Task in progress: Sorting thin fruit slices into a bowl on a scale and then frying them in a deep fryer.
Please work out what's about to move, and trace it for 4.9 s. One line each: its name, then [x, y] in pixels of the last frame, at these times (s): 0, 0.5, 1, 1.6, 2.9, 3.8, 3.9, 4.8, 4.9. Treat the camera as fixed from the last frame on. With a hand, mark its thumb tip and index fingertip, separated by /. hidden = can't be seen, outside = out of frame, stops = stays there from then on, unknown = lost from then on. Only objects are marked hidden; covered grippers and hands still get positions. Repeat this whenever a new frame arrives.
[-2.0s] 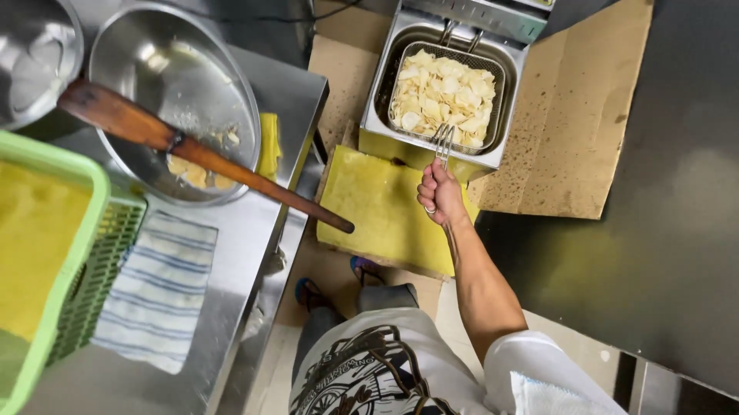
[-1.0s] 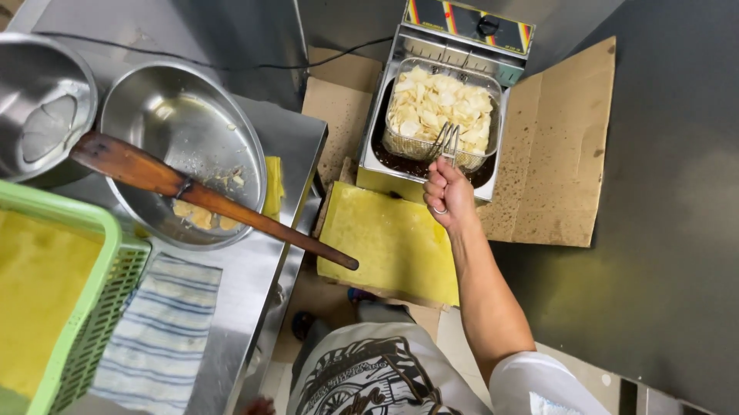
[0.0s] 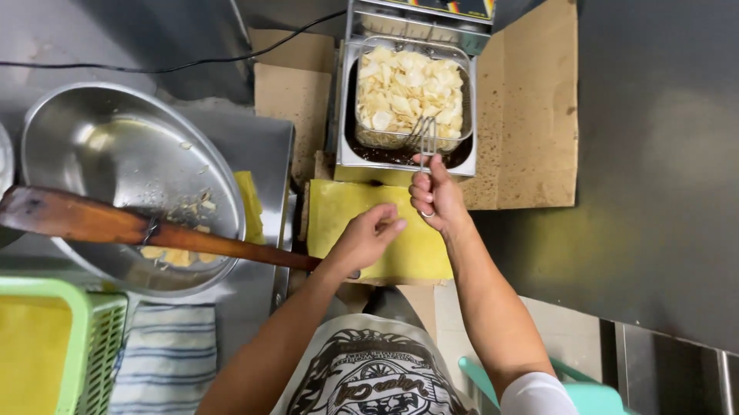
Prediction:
wire fryer basket of pale slices: [411, 95] [429, 90] [436, 91] [432, 84] [467, 48] [443, 89] [445, 90] [467, 48] [461, 67]
left hand: [400, 221]/[394, 209] [443, 199]/[431, 184] [444, 204]/[432, 189] [450, 196]/[439, 183] [458, 235]/[445, 178] [445, 227]/[429, 177] [448, 229]/[430, 179] [455, 234]/[437, 181] [458, 229]/[437, 178]
right hand: [435, 155]/[416, 159] [431, 148]/[421, 156] [434, 148]/[421, 162] [445, 132]/[432, 145] [466, 167]/[444, 183] [447, 167]/[430, 184] [448, 168]/[431, 184] [459, 170]/[439, 187] [454, 167]/[438, 183]

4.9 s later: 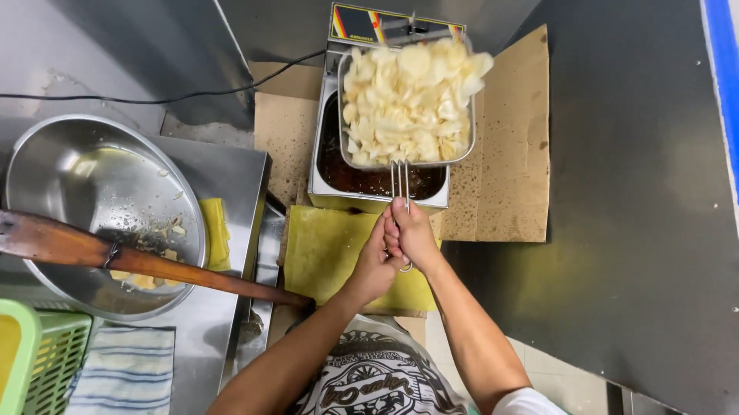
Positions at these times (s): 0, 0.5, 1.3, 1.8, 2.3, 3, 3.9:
wire fryer basket of pale slices: [408, 101] [414, 88] [395, 119] [392, 117] [388, 127] [393, 119] [404, 99]
right hand: [400, 196]/[386, 211] [401, 202]/[388, 216] [398, 196]/[384, 211] [395, 199]/[383, 213] [393, 199]/[380, 214] [397, 198]/[386, 212] [401, 212]/[390, 228]

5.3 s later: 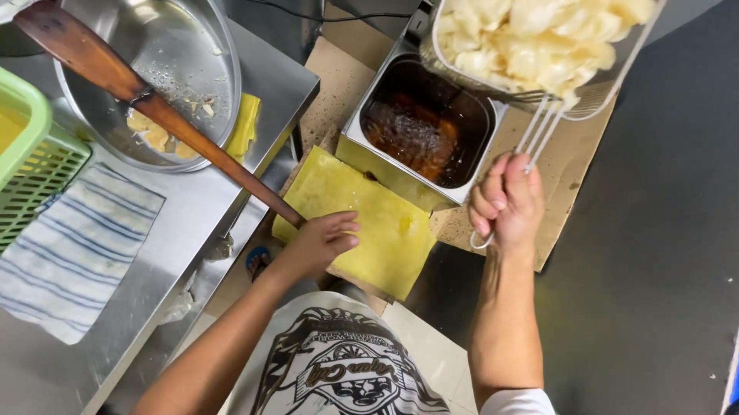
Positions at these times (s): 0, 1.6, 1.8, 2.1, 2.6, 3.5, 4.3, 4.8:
wire fryer basket of pale slices: [537, 40] hidden [384, 72] outside outside outside stops
mesh skimmer with long wooden handle: [142, 97] [147, 81] [96, 55] outside outside [380, 177] [496, 201] [457, 194]
left hand: [356, 241]/[356, 209] [202, 157]/[205, 149] [138, 175]/[142, 161] [30, 191]/[44, 177] outside [255, 252]/[268, 241] [125, 207]/[130, 222] [123, 205]/[126, 220]

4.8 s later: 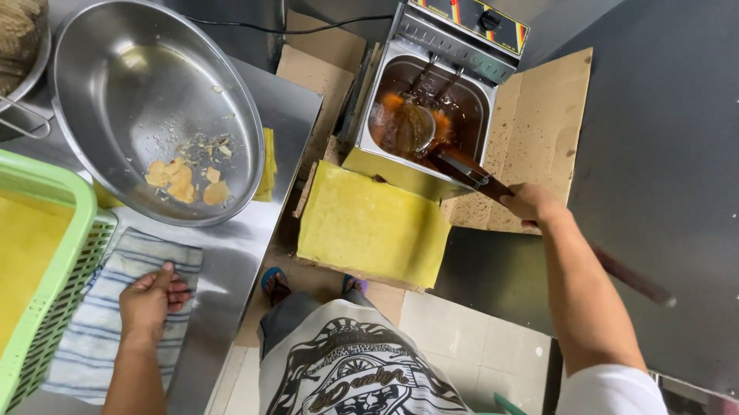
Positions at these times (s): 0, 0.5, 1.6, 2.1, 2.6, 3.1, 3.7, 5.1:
mesh skimmer with long wooden handle: [483, 182] [468, 170] [516, 181] [500, 179] [482, 193] [542, 176] [498, 182] [515, 180]
right hand: [501, 195]/[502, 202] [479, 198]/[489, 193] [538, 205]/[548, 198] [522, 203]/[527, 192] [499, 223]/[500, 207] [558, 210]/[570, 186] [519, 206]/[526, 196] [537, 206]/[544, 198]

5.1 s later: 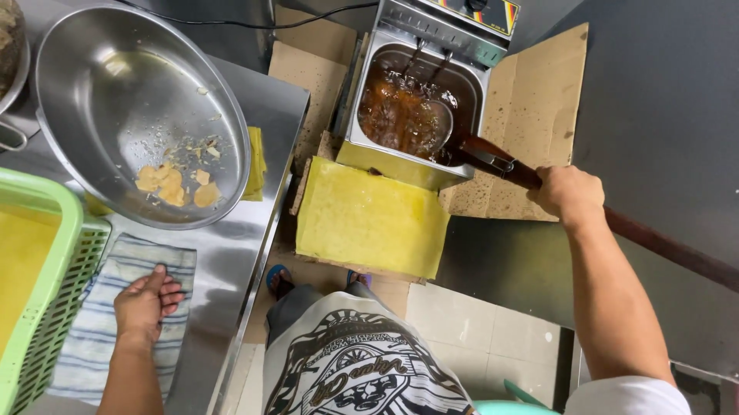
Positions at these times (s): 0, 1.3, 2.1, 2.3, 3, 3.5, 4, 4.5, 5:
mesh skimmer with long wooden handle: [509, 167] [526, 166] [469, 167] [457, 170] [492, 199] [504, 163] [519, 175] [528, 143] [484, 166]
right hand: [531, 193]/[539, 184] [550, 193]/[556, 180] [486, 193]/[491, 189] [467, 197]/[476, 189] [512, 227]/[510, 232] [521, 176]/[532, 193] [543, 200]/[553, 192] [569, 156]/[558, 144] [512, 189]/[508, 171]

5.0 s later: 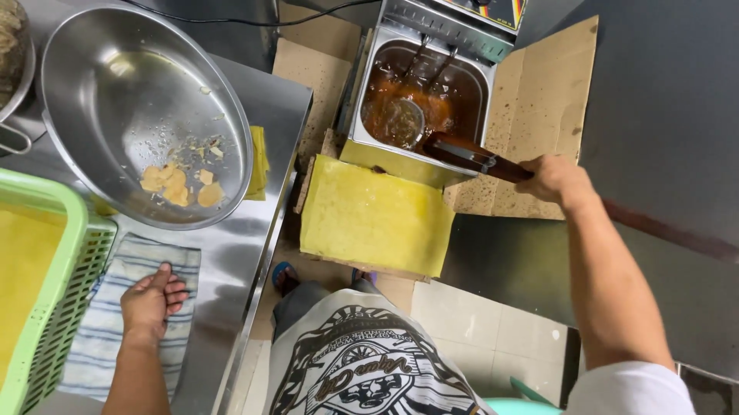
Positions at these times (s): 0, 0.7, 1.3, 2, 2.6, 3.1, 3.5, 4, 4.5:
mesh skimmer with long wooden handle: [488, 164] [505, 191] [498, 169] [482, 189] [508, 169] [469, 168] [451, 202] [473, 215] [533, 162]
right hand: [516, 187]/[512, 169] [523, 226]/[531, 204] [523, 192]/[526, 176] [504, 222]/[503, 205] [536, 194]/[538, 185] [488, 195]/[492, 181] [461, 240]/[465, 234] [474, 247]/[484, 237] [554, 189]/[549, 161]

